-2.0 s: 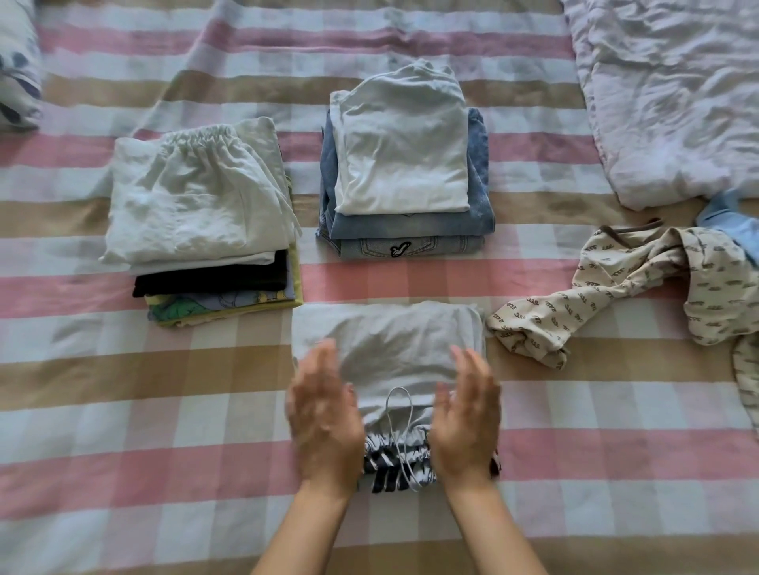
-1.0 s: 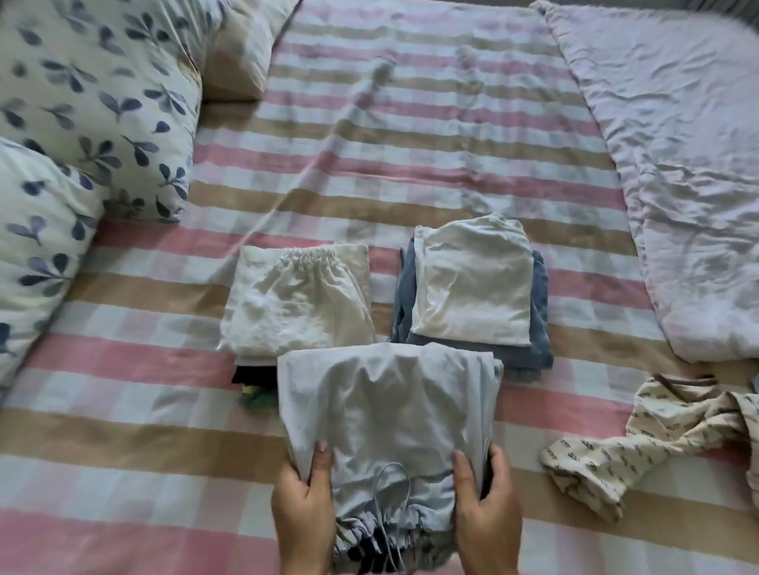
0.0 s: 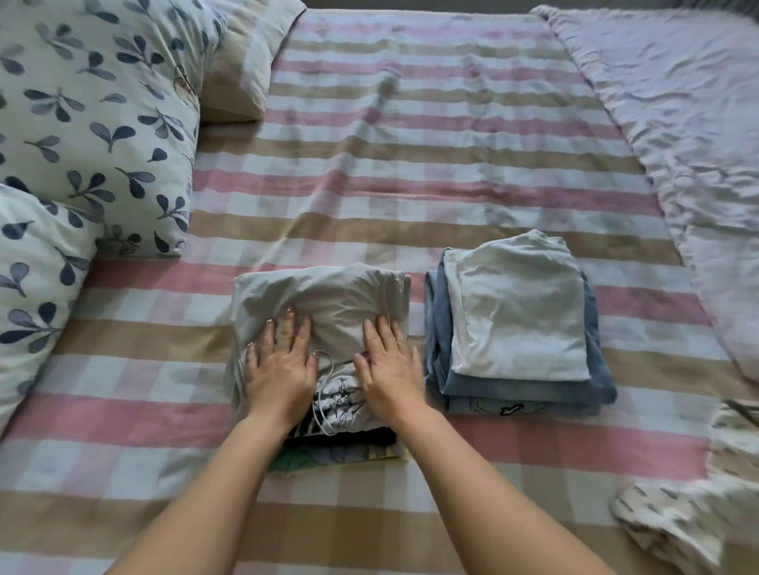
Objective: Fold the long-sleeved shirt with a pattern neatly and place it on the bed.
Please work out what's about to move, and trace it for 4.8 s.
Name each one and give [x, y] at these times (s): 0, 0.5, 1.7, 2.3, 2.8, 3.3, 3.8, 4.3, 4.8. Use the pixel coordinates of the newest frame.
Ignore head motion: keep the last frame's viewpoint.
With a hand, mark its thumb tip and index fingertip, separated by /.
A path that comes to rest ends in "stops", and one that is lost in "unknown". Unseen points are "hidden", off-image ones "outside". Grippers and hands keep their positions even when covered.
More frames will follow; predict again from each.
beige patterned long-sleeved shirt: [717, 504] [717, 504] outside outside outside outside hidden hidden hidden
left hand: [316, 346]/[300, 306] [654, 548]/[656, 520] [755, 514]/[752, 511] outside outside/[592, 559] outside unknown
right hand: [356, 349]/[367, 311] [701, 523]/[683, 490] outside outside outside/[758, 496] outside unknown

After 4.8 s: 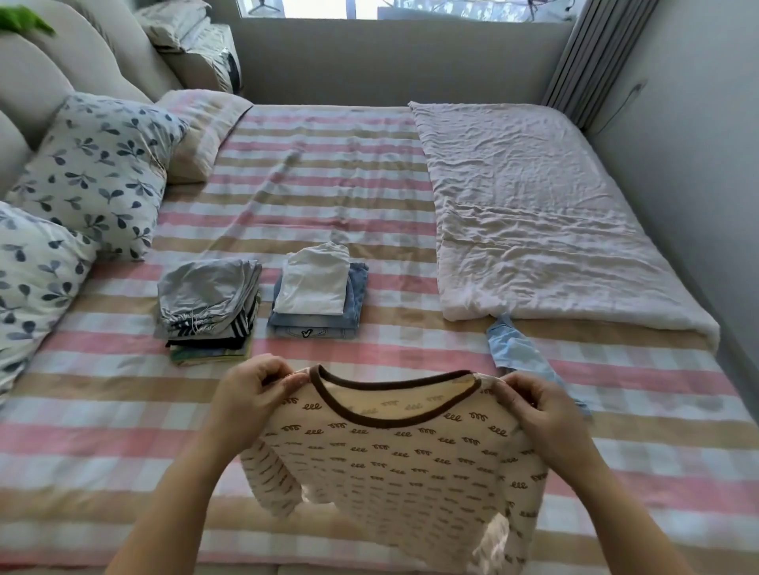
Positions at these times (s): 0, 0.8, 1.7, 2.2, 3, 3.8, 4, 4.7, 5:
beige patterned long-sleeved shirt: [403, 474] [379, 430] [383, 433] [386, 431] [393, 428] [394, 415] [388, 414] [393, 451] [393, 451]
left hand: [308, 375]/[299, 387] [342, 346]/[336, 349] [452, 416]/[454, 414] [482, 448]/[480, 442] [497, 435]/[501, 426] [492, 407]/[484, 407] [501, 407]/[494, 407] [391, 406]/[395, 400] [282, 432]/[286, 421]
right hand: [489, 384]/[487, 402] [424, 349]/[426, 354] [504, 454]/[503, 449] [482, 463]/[489, 450] [530, 477]/[552, 480] [566, 465]/[566, 472] [570, 463]/[569, 469] [431, 433]/[424, 423] [342, 424]/[335, 420]

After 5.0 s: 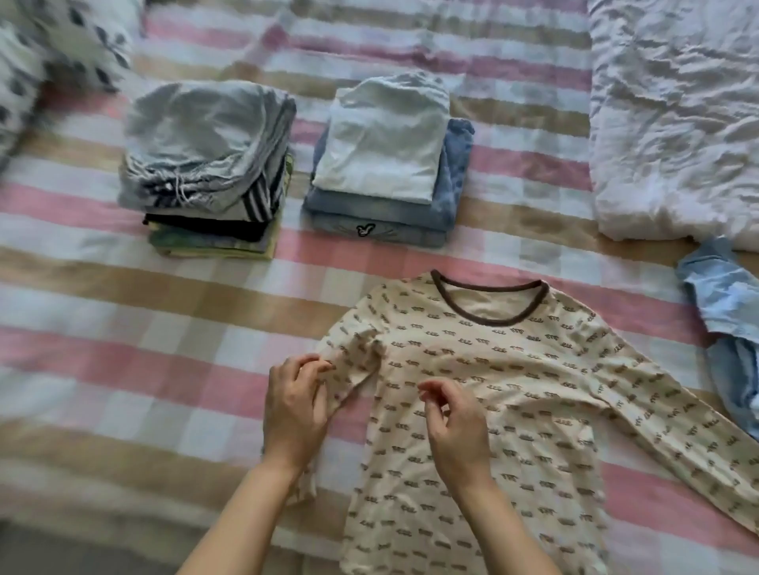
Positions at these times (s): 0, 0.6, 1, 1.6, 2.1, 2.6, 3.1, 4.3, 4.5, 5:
beige patterned long-sleeved shirt: [498, 439] [479, 425] [465, 424] [446, 421] [459, 426] [424, 419] [469, 426] [466, 384] [467, 386] [507, 376]
left hand: [320, 387]/[327, 369] [292, 406]/[299, 404] [261, 375]/[267, 351] [200, 390]/[198, 387] [194, 411]/[183, 397] [192, 366]/[198, 349] [304, 341]/[317, 327] [372, 247]/[364, 253] [384, 254]/[368, 243] [652, 366]/[660, 359]
right hand: [426, 393]/[414, 385] [302, 406]/[327, 392] [272, 404]/[301, 378] [243, 410]/[271, 385] [255, 404]/[244, 391] [168, 382]/[186, 367] [443, 336]/[428, 345] [548, 245]/[553, 250] [549, 250]/[553, 247] [727, 411]/[730, 398]

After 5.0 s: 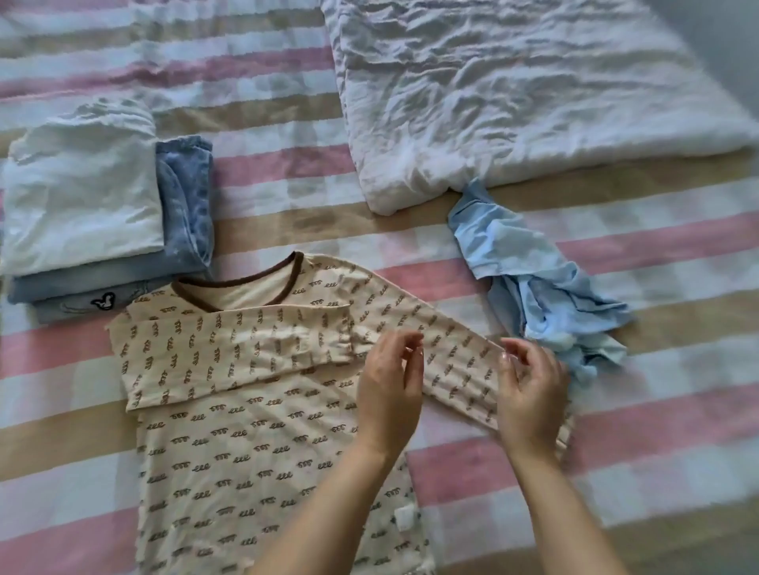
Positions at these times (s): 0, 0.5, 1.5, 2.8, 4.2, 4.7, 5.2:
beige patterned long-sleeved shirt: [267, 427] [302, 406] [268, 427] [278, 433] [240, 392] [266, 354] [265, 358]
left hand: [416, 346]/[422, 335] [530, 397]/[539, 387] [151, 299]/[160, 301] [164, 549]/[147, 529] [85, 426]/[86, 427] [121, 322]/[128, 336] [150, 409]/[154, 413]
right hand: [503, 356]/[501, 342] [551, 405]/[571, 407] [367, 311]/[357, 297] [394, 513]/[408, 485] [373, 342]/[362, 336] [347, 256]/[353, 272] [353, 354]/[373, 379]

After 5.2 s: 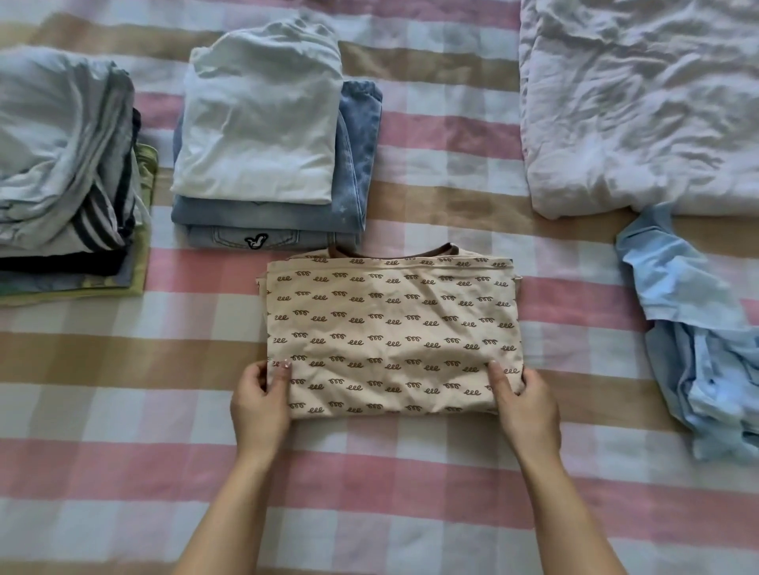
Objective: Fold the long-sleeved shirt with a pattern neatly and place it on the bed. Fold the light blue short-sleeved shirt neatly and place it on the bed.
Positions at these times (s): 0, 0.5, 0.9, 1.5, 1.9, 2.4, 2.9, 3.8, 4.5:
beige patterned long-sleeved shirt: [391, 336] [386, 436] [400, 435] [390, 446] [373, 460] [308, 437] [312, 433] [80, 461] outside
left hand: [283, 359]/[282, 362] [267, 464]/[270, 473] [415, 423]/[406, 418] [518, 372]/[503, 360] [442, 361]/[449, 371] [252, 368]/[251, 374] [266, 424]/[256, 416] [17, 452]/[36, 426] outside
right hand: [490, 360]/[503, 389] [499, 475]/[505, 507] [499, 492]/[504, 490] [492, 499]/[500, 497] [436, 531]/[460, 525] [259, 526]/[234, 511] [363, 418]/[378, 407] [183, 407]/[204, 367] outside

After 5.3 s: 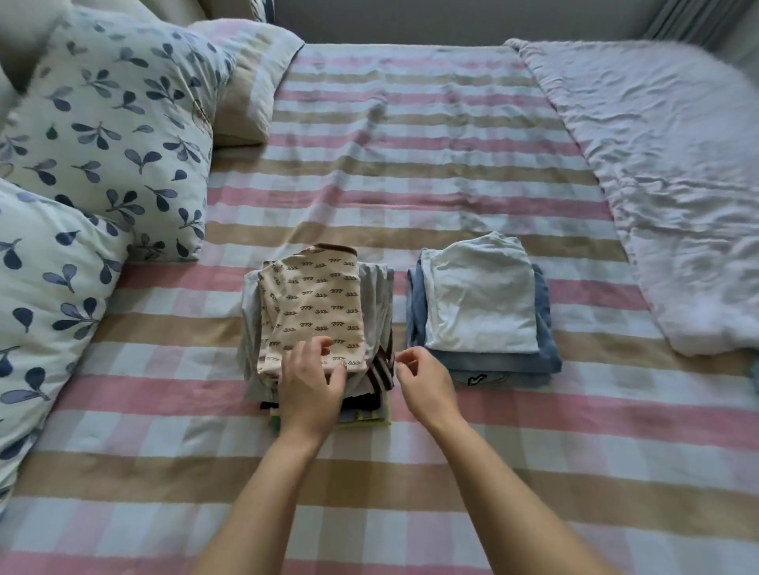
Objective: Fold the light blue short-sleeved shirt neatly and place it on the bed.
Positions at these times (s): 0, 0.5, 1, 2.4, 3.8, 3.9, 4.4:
left hand: [338, 360]/[329, 341] [722, 502]/[707, 481] outside outside [697, 530]/[715, 506] [690, 518]/[713, 498] [720, 514]/[721, 513]
right hand: [399, 360]/[396, 357] outside/[750, 494] outside outside outside outside outside

